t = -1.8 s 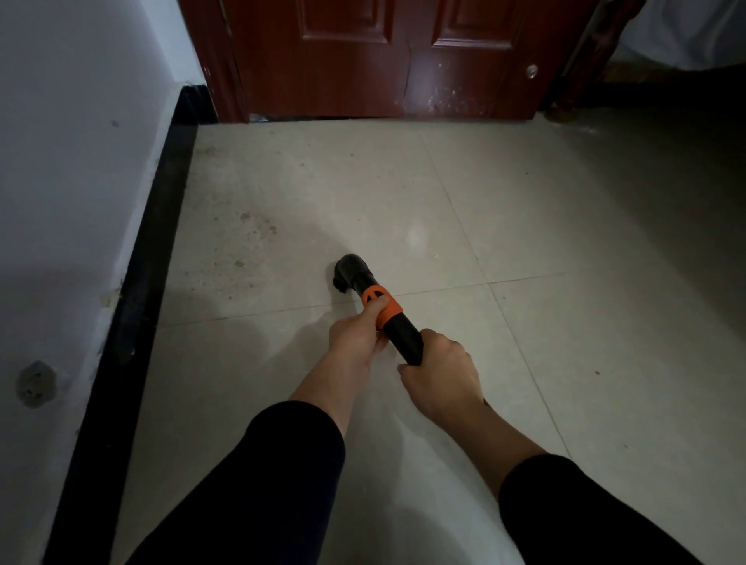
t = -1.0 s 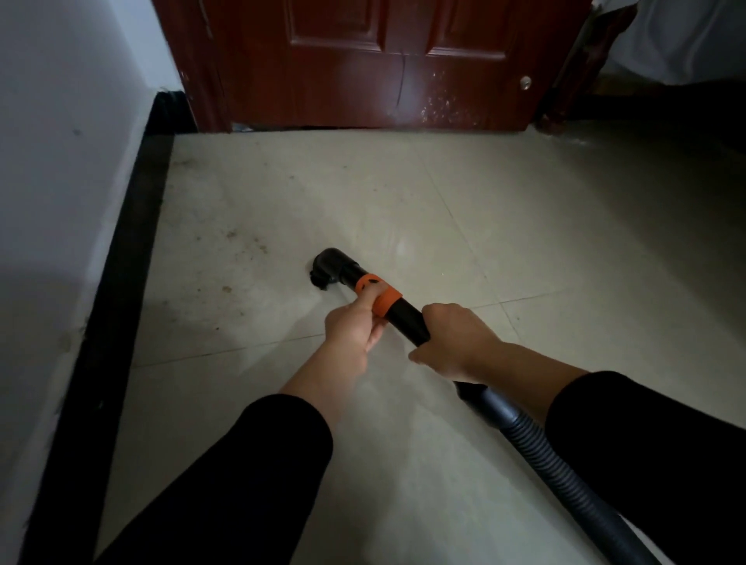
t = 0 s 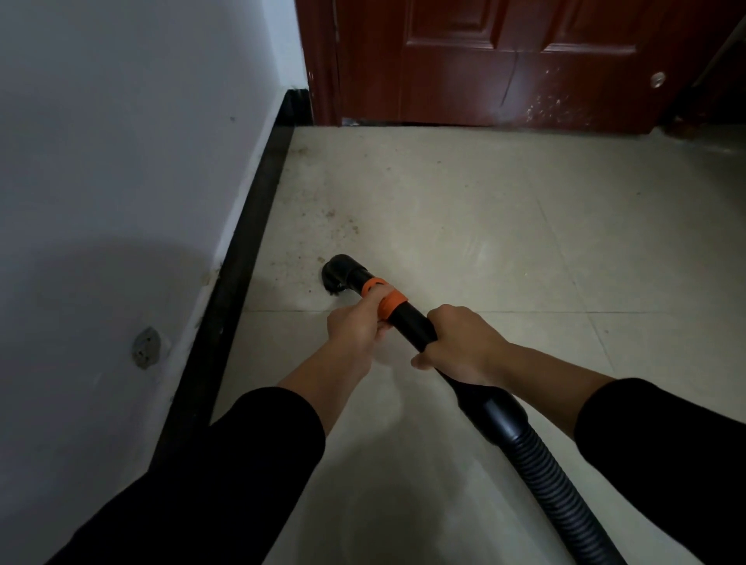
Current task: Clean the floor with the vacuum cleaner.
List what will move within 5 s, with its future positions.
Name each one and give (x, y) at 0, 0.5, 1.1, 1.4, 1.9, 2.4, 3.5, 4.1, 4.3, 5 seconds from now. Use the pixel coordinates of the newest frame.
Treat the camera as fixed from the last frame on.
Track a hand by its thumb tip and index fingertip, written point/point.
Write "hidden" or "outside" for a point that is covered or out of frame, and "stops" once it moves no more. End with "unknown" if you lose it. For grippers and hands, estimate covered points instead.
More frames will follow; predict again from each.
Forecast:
black and orange vacuum hose wand with brush nozzle: (411, 323) (375, 331) (341, 326) (333, 318) (319, 302) (340, 304) (407, 295) (447, 285) (458, 280) (513, 269)
left hand: (391, 286)/(384, 302) (356, 294)/(349, 311) (317, 294)/(313, 312) (308, 285)/(304, 300) (298, 272)/(297, 290) (318, 273)/(319, 288) (389, 263)/(385, 280) (435, 261)/(430, 273) (447, 257)/(442, 267) (505, 244)/(492, 257)
right hand: (410, 358)/(430, 344) (377, 367)/(391, 350) (343, 359)/(353, 341) (334, 348)/(344, 332) (326, 325)/(332, 315) (348, 327)/(353, 317) (417, 317)/(423, 307) (457, 309)/(464, 298) (467, 302)/(474, 292) (525, 289)/(529, 281)

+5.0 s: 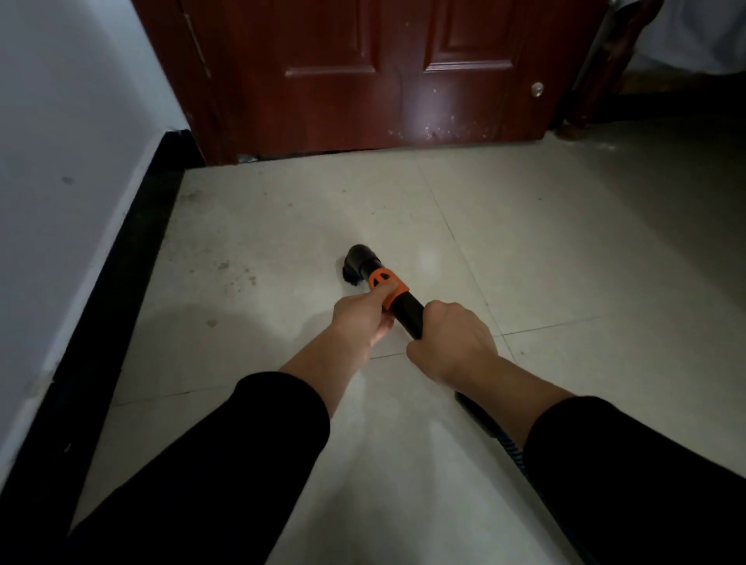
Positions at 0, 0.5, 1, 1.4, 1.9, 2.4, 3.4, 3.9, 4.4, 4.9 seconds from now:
black and orange vacuum hose wand with brush nozzle: (408, 311) (370, 298) (318, 306) (298, 310) (274, 327) (235, 335) (193, 333) (194, 312) (203, 311) (226, 312)
left hand: (396, 283)/(391, 297) (358, 274)/(353, 286) (304, 279)/(299, 293) (282, 281)/(278, 297) (254, 297)/(248, 313) (217, 306)/(210, 319) (175, 306)/(169, 316) (177, 286)/(174, 296) (185, 282)/(195, 294) (213, 287)/(214, 293)
right hand: (417, 336)/(423, 324) (377, 322)/(386, 309) (315, 338)/(332, 323) (296, 344)/(312, 329) (273, 362)/(287, 345) (236, 370)/(248, 352) (188, 367)/(200, 348) (189, 338)/(199, 324) (204, 336)/(209, 323) (229, 340)/(233, 328)

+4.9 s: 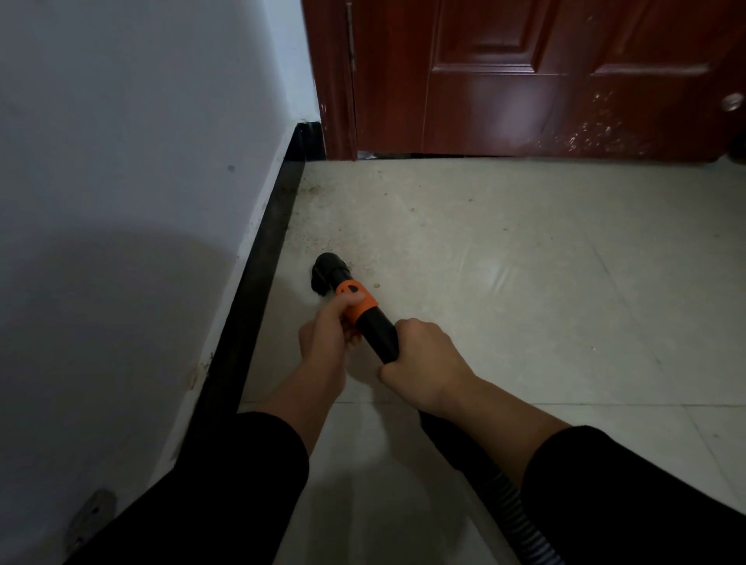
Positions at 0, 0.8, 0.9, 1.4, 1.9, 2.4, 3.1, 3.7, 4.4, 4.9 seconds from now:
black and orange vacuum hose wand with brush nozzle: (378, 331) (440, 336) (448, 336) (489, 333) (497, 319) (475, 301) (448, 302) (418, 304) (379, 295) (355, 285)
left hand: (362, 299)/(358, 305) (425, 300)/(416, 306) (432, 301)/(424, 307) (477, 296)/(465, 302) (488, 285)/(474, 295) (462, 270)/(453, 281) (435, 271)/(427, 282) (403, 273)/(395, 284) (366, 266)/(358, 279) (340, 256)/(334, 270)
right hand: (384, 365)/(392, 354) (445, 374)/(455, 363) (454, 373)/(464, 362) (477, 358)/(496, 350) (492, 342)/(504, 326) (474, 320)/(484, 307) (445, 324)/(454, 314) (415, 327)/(422, 314) (381, 321)/(385, 309) (355, 311)/(362, 300)

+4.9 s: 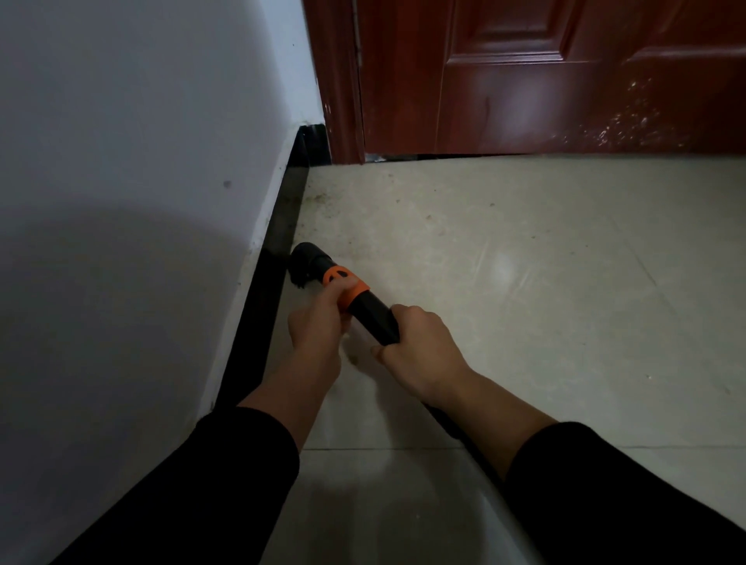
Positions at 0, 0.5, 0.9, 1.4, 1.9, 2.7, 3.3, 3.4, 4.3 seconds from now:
black and orange vacuum hose wand with brush nozzle: (373, 313) (368, 311) (366, 287) (385, 287) (404, 277) (466, 288) (495, 298) (494, 296) (535, 302)
left hand: (355, 281)/(348, 295) (349, 279)/(344, 290) (348, 256)/(343, 269) (368, 253)/(363, 268) (385, 242)/(380, 260) (444, 257)/(437, 266) (474, 267)/(463, 273) (474, 267)/(462, 272) (513, 268)/(502, 279)
right hand: (375, 346)/(382, 332) (370, 338)/(376, 328) (369, 313)/(374, 304) (390, 315)/(393, 305) (407, 304)/(412, 293) (466, 319)/(475, 306) (504, 338)/(530, 297) (504, 335)/(527, 297) (538, 348)/(574, 316)

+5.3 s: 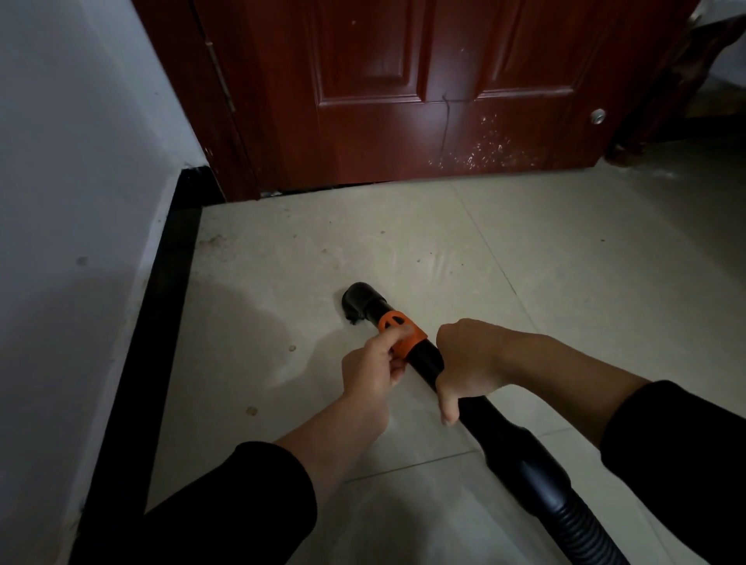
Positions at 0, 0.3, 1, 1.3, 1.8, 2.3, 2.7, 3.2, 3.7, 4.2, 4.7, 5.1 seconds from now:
black and orange vacuum hose wand with brush nozzle: (428, 362) (423, 354) (395, 293) (382, 267) (376, 245) (367, 238) (345, 250) (314, 264) (280, 289) (264, 282) (261, 289) (245, 309)
left hand: (408, 329)/(401, 339) (405, 322)/(396, 331) (381, 269)/(374, 278) (371, 245)/(364, 254) (368, 223)/(360, 233) (360, 217)/(351, 227) (336, 228)/(330, 238) (305, 241)/(299, 250) (269, 264)/(265, 276) (254, 258)/(252, 272) (251, 265)/(250, 278) (233, 283)/(227, 296)
right hand: (441, 419)/(460, 387) (436, 401)/(449, 373) (401, 318)/(400, 291) (385, 290)/(387, 266) (377, 265)/(382, 241) (368, 256)/(373, 235) (343, 269)/(350, 250) (312, 284)/(319, 263) (276, 310)/(282, 289) (260, 300)/(268, 280) (256, 311)/(264, 289) (240, 329)/(250, 309)

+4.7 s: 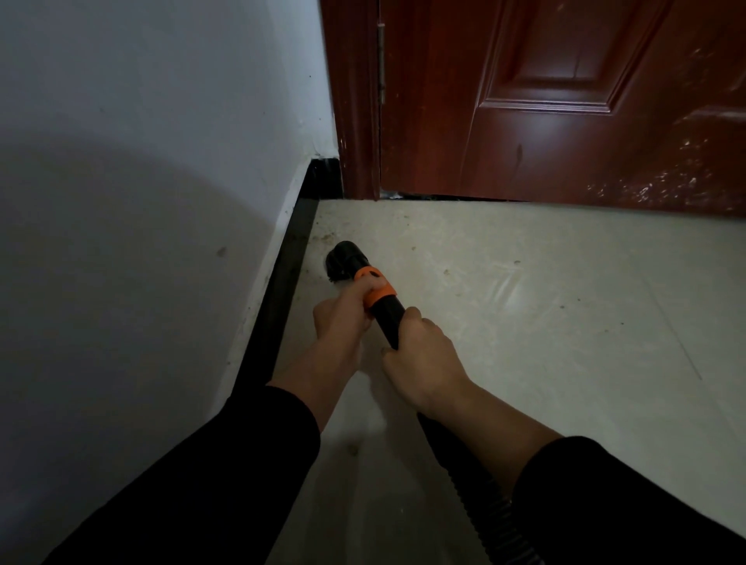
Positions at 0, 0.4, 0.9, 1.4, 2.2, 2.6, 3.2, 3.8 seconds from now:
black and orange vacuum hose wand with brush nozzle: (389, 315) (372, 336) (359, 357) (363, 333) (366, 283) (391, 279) (419, 279) (454, 287)
left hand: (383, 283)/(373, 295) (362, 302)/(351, 314) (349, 320)/(339, 328) (355, 300)/(349, 309) (361, 254)/(352, 263) (388, 249)/(375, 260) (414, 252)/(402, 262) (447, 258)/(435, 267)
right hand: (385, 344)/(394, 316) (368, 363)/(377, 338) (358, 386)/(365, 360) (358, 360)/(367, 335) (367, 305)/(372, 290) (391, 300)/(397, 283) (418, 302)/(426, 282) (456, 310)/(460, 292)

